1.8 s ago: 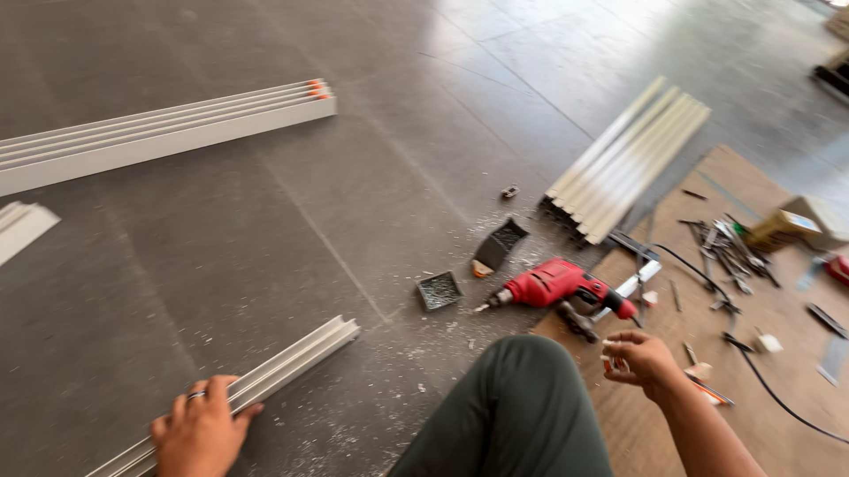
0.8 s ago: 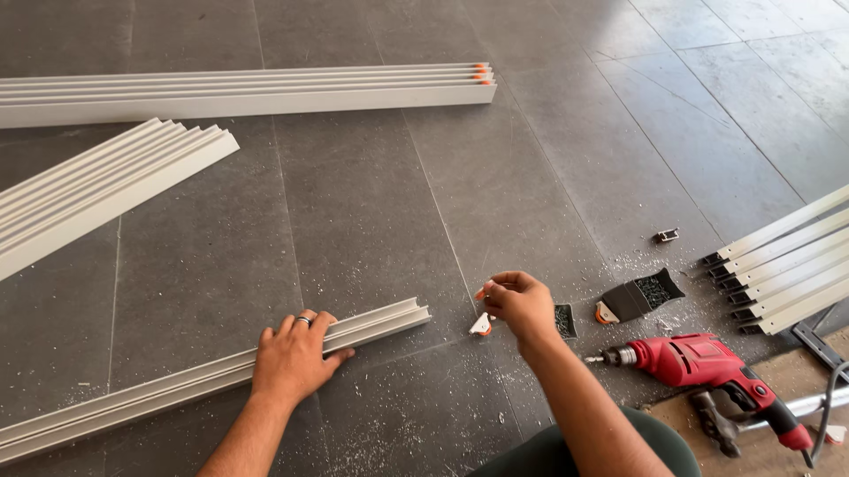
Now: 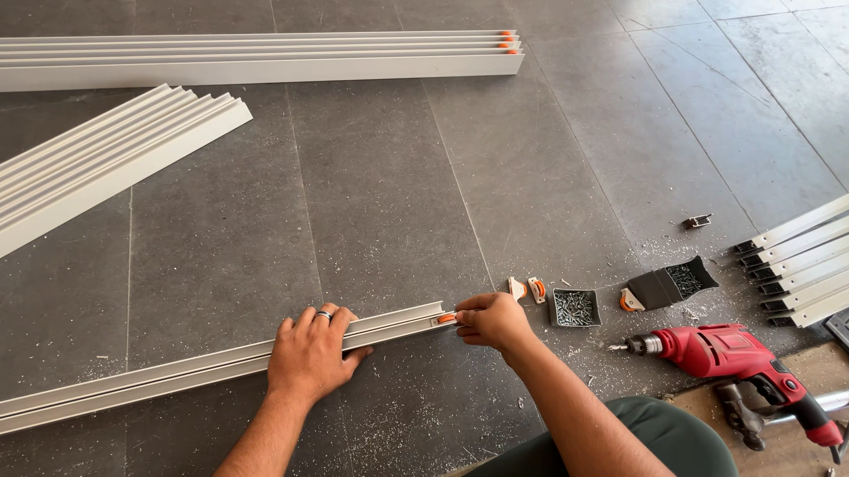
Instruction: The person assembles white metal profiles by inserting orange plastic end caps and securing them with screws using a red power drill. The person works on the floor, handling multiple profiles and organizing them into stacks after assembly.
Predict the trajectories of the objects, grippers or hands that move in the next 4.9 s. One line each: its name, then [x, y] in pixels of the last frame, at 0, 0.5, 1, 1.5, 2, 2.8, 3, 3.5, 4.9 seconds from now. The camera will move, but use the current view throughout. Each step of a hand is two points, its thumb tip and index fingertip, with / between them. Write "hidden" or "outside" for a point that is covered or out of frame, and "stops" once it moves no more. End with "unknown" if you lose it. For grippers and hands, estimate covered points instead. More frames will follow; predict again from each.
right hand: [461, 315]/[458, 310] [454, 338]/[459, 326] [456, 324]/[456, 320] [457, 322]/[455, 318] [455, 321]/[452, 318] [448, 325]/[451, 318] [450, 324]/[454, 319] [453, 324]/[455, 317] [507, 319]/[497, 305]

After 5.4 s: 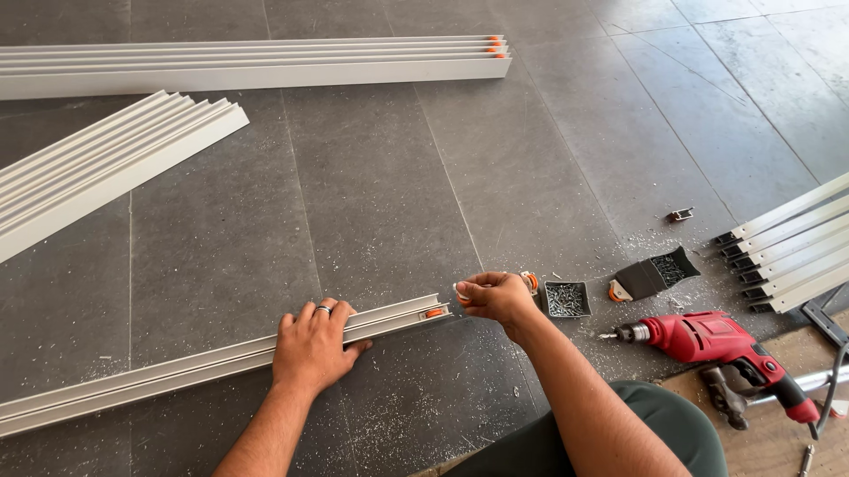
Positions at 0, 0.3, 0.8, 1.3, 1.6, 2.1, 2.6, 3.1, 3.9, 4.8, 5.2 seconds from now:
tall black screw box: [655, 274] [655, 274] [655, 274] [655, 274] [655, 274] [677, 278] [651, 298] [637, 269] [642, 262] stops
orange and white end cap: [463, 291] [456, 302] [448, 297] [422, 300] stops
pair of white metal profiles: [228, 362] [228, 361] [232, 362] [233, 362] [246, 356] [231, 357] [306, 337] [315, 333] [314, 332] [319, 329] [310, 334]
left hand: [370, 349]/[343, 316] [370, 349]/[347, 318] [372, 350]/[348, 316] [372, 350]/[347, 316] [371, 347]/[350, 315] [359, 347]/[346, 309] [353, 345]/[338, 312] [351, 350]/[335, 322] [348, 347]/[331, 320] [352, 344]/[334, 318] [356, 345]/[335, 316]
right hand: [460, 283]/[464, 288] [456, 285]/[457, 291] [459, 289]/[447, 289] [448, 293]/[444, 285] [508, 253]/[505, 241] [698, 282]/[702, 275] [639, 294]/[681, 271] [666, 265]/[661, 266] [587, 316]/[580, 304] [605, 343]/[606, 330] [597, 346]/[594, 337]

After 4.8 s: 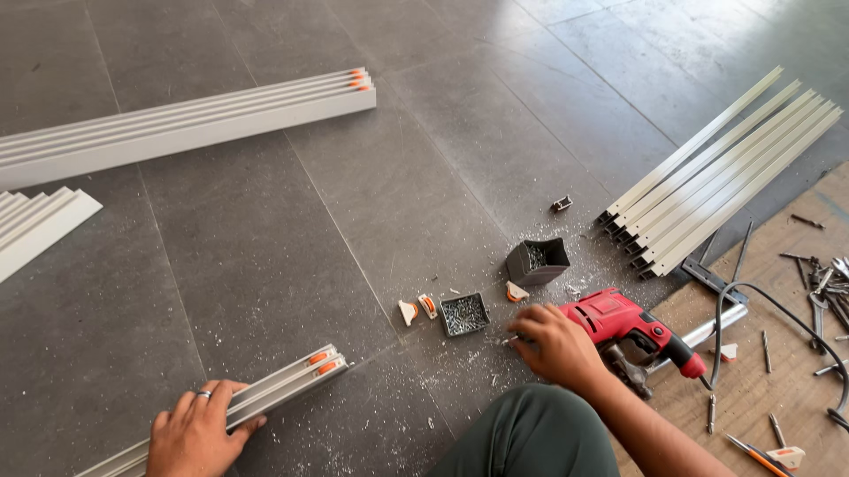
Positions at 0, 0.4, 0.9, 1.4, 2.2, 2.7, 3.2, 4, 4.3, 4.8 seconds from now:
pair of white metal profiles: [215, 417] [203, 428] [199, 431] [182, 437] [144, 457] [151, 452] [126, 465] outside stops
small screw: hidden hidden hidden hidden [393, 232] [393, 232] hidden hidden [318, 330] hidden
left hand: [262, 421]/[241, 397] [266, 421]/[241, 395] [266, 425]/[241, 398] [265, 419]/[242, 394] [261, 419]/[237, 389] [262, 420]/[238, 390] [259, 421]/[238, 391] [265, 356]/[243, 324] [307, 361]/[300, 349] [301, 356]/[307, 354]
right hand: [514, 350]/[513, 336] [515, 352]/[510, 344] [494, 310]/[488, 303] [467, 278]/[467, 275] [442, 262]/[446, 256] [515, 227]/[524, 220] [407, 254]/[406, 251] [316, 324]/[316, 317] [318, 337]/[321, 333] [568, 254]/[581, 247]

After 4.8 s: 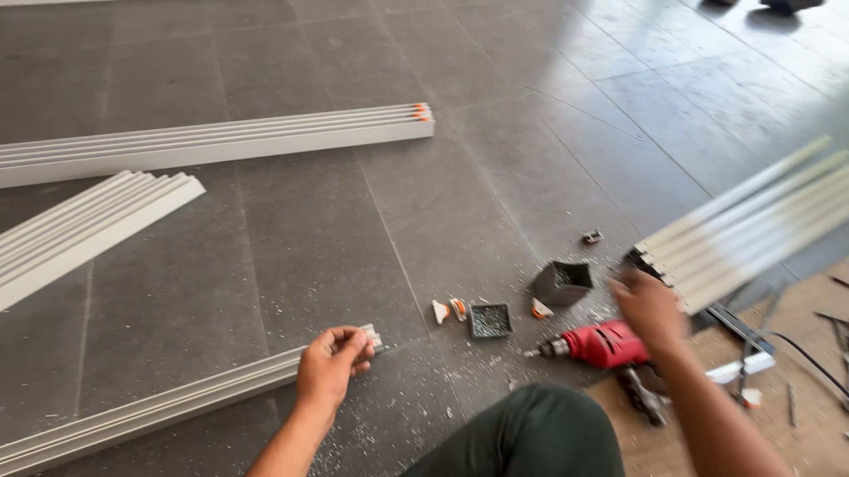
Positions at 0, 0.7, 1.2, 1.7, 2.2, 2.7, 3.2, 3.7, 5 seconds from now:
red power drill: [613, 344] [594, 346] [546, 209] [403, 328] [396, 325] [398, 333] [420, 294] [407, 290] [383, 299]
pair of white metal profiles: [196, 399] [196, 399] [196, 399] [196, 399] [196, 399] [196, 399] [196, 399] [203, 402] [216, 409]
small screw: hidden hidden hidden [289, 312] [295, 318] [306, 335] [342, 317] hidden hidden
left hand: [359, 333]/[363, 334] [364, 353]/[370, 351] [320, 327]/[333, 322] [267, 318]/[279, 309] [273, 320]/[283, 312] [284, 331]/[297, 327] [323, 314]/[329, 311] [380, 369]/[381, 332] [387, 376]/[384, 339]
right hand: [609, 280]/[622, 277] [610, 327]/[644, 349] [609, 227]/[547, 239] [441, 355]/[423, 309] [432, 348]/[417, 308] [435, 365]/[420, 312] [468, 326]/[445, 274] [440, 317]/[419, 274] [419, 321]/[393, 287]

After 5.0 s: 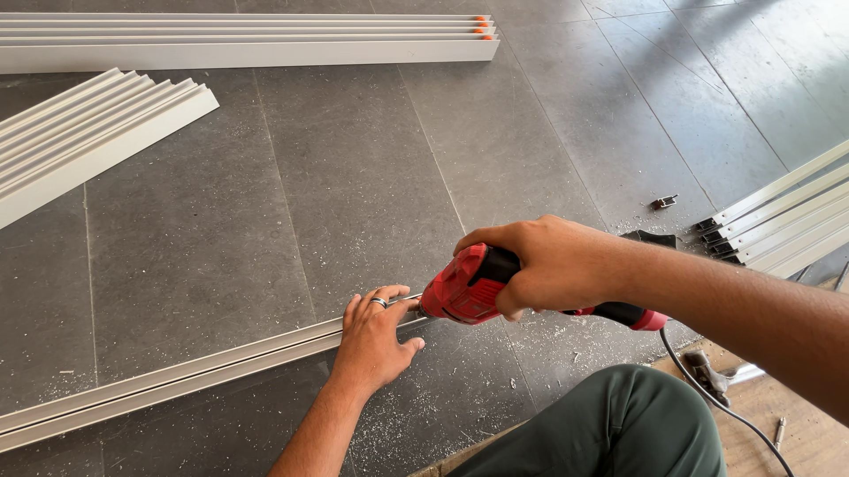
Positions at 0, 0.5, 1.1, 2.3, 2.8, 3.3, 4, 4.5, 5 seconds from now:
red power drill: [472, 285] [467, 292] [459, 296] [454, 293] [458, 294] [584, 221] [634, 222] [624, 221] [511, 283]
pair of white metal profiles: [219, 370] [217, 370] [210, 371] [207, 363] [208, 364] [250, 355] [303, 334] stops
small screw: hidden hidden hidden hidden hidden hidden hidden [519, 271] [355, 268]
left hand: [422, 346]/[419, 302] [407, 332]/[393, 298] [406, 331]/[393, 297] [407, 325]/[393, 290] [403, 326]/[391, 290] [430, 323]/[416, 277] [519, 287]/[519, 286] [517, 271]/[515, 275] [344, 268]/[357, 261]
right hand: [516, 316]/[463, 259] [494, 328]/[478, 270] [487, 327]/[465, 277] [496, 319]/[461, 273] [501, 320]/[459, 274] [618, 222]/[583, 210] [671, 233]/[626, 218] [661, 233]/[615, 219] [532, 304]/[510, 260]

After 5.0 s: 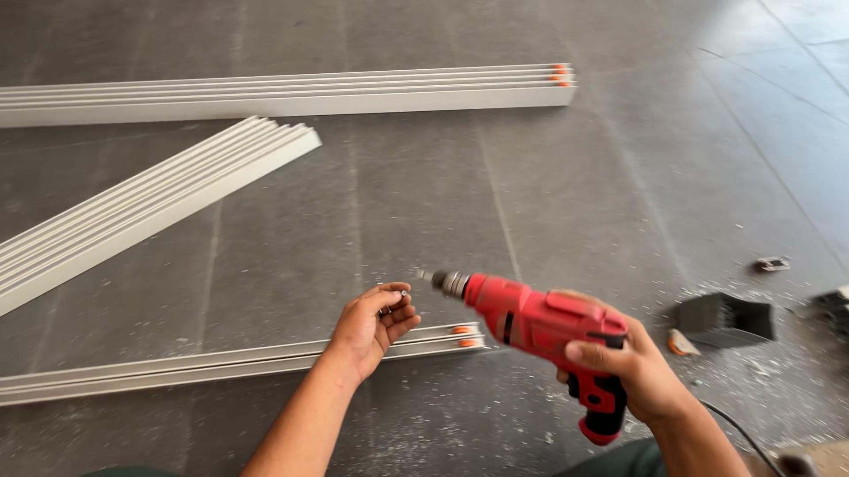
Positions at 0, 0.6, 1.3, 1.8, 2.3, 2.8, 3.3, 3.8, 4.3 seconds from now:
red power drill: [552, 326] [534, 342] [554, 308] [502, 304] [500, 302] [488, 305] [480, 307] [480, 307] [490, 302]
pair of white metal profiles: [241, 363] [241, 363] [277, 357] [282, 357] [286, 356] stops
small screw: [405, 294] [414, 314] hidden hidden hidden hidden hidden hidden hidden
left hand: [394, 293]/[408, 288] [403, 310]/[414, 309] [451, 343]/[464, 316] [461, 356]/[465, 321] [460, 356]/[467, 318] [458, 357]/[458, 316] [454, 355]/[452, 327] stops
right hand: [569, 350]/[556, 302] [549, 377]/[536, 317] [553, 334]/[550, 279] [507, 333]/[508, 283] [508, 333]/[506, 285] [501, 338]/[498, 292] [505, 338]/[491, 290] [521, 337]/[487, 297] [528, 332]/[495, 288]

